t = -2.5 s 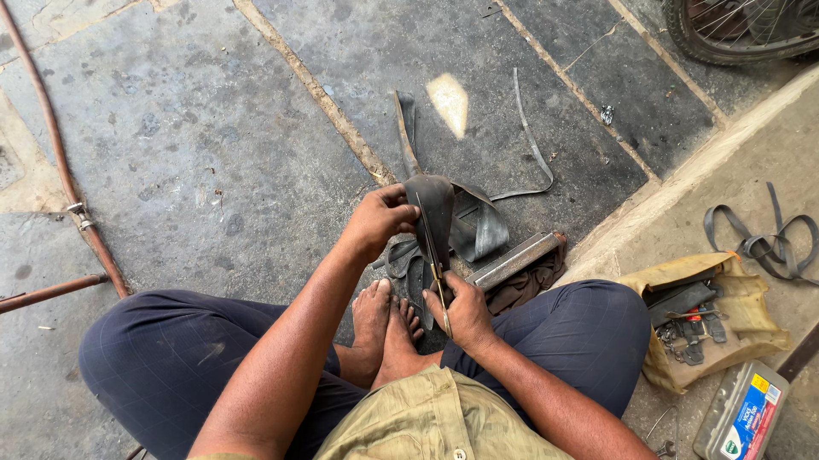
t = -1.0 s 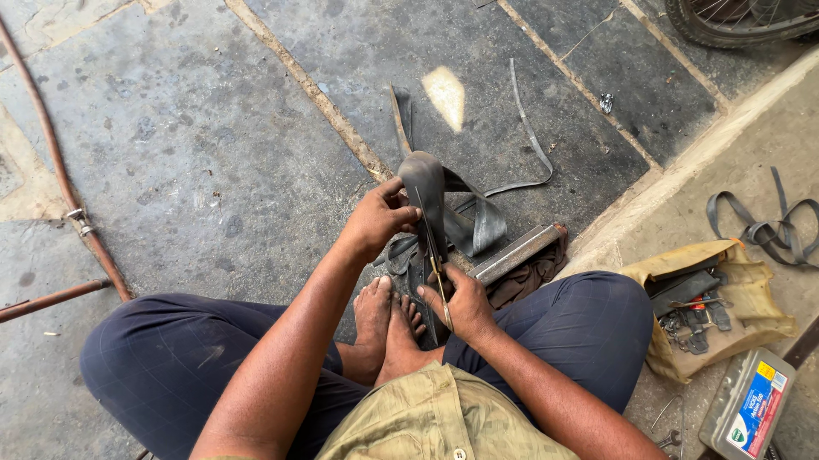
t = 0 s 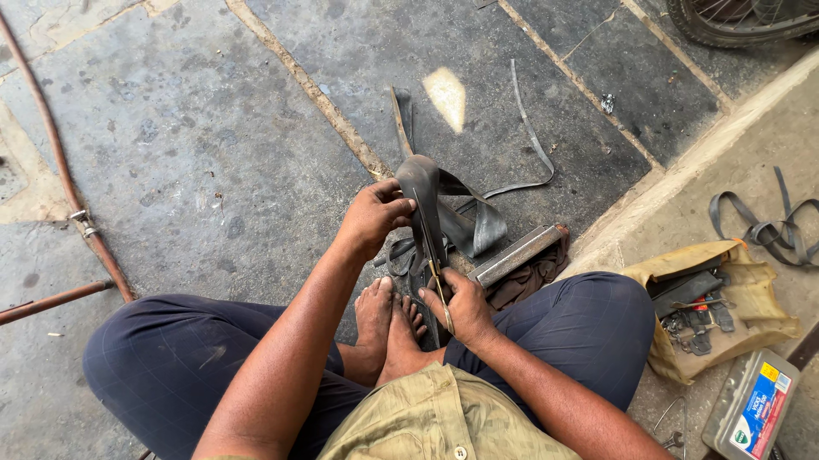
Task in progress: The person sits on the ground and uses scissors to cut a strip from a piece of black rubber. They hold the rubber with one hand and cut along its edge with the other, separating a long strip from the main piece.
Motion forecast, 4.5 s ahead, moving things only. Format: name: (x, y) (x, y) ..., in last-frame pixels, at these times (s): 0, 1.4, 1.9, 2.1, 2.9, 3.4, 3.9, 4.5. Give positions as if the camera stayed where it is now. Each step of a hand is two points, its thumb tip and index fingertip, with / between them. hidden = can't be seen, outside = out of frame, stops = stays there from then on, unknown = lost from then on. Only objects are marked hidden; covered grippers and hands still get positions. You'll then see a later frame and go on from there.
black rubber inner tube piece: (425, 192) (448, 113) (415, 202) (410, 206) (408, 204) (411, 204) (416, 211) (415, 211)
brass-handled scissors: (433, 267) (455, 223) (417, 261) (413, 265) stops
left hand: (413, 204)/(419, 189) (427, 143)/(418, 86) (398, 215)/(402, 191) (390, 205)/(397, 188) (387, 202)/(393, 185) (393, 213)/(398, 188) stops
right hand: (421, 292)/(433, 289) (433, 255)/(450, 244) (404, 291)/(413, 279) (400, 293)/(410, 283) stops

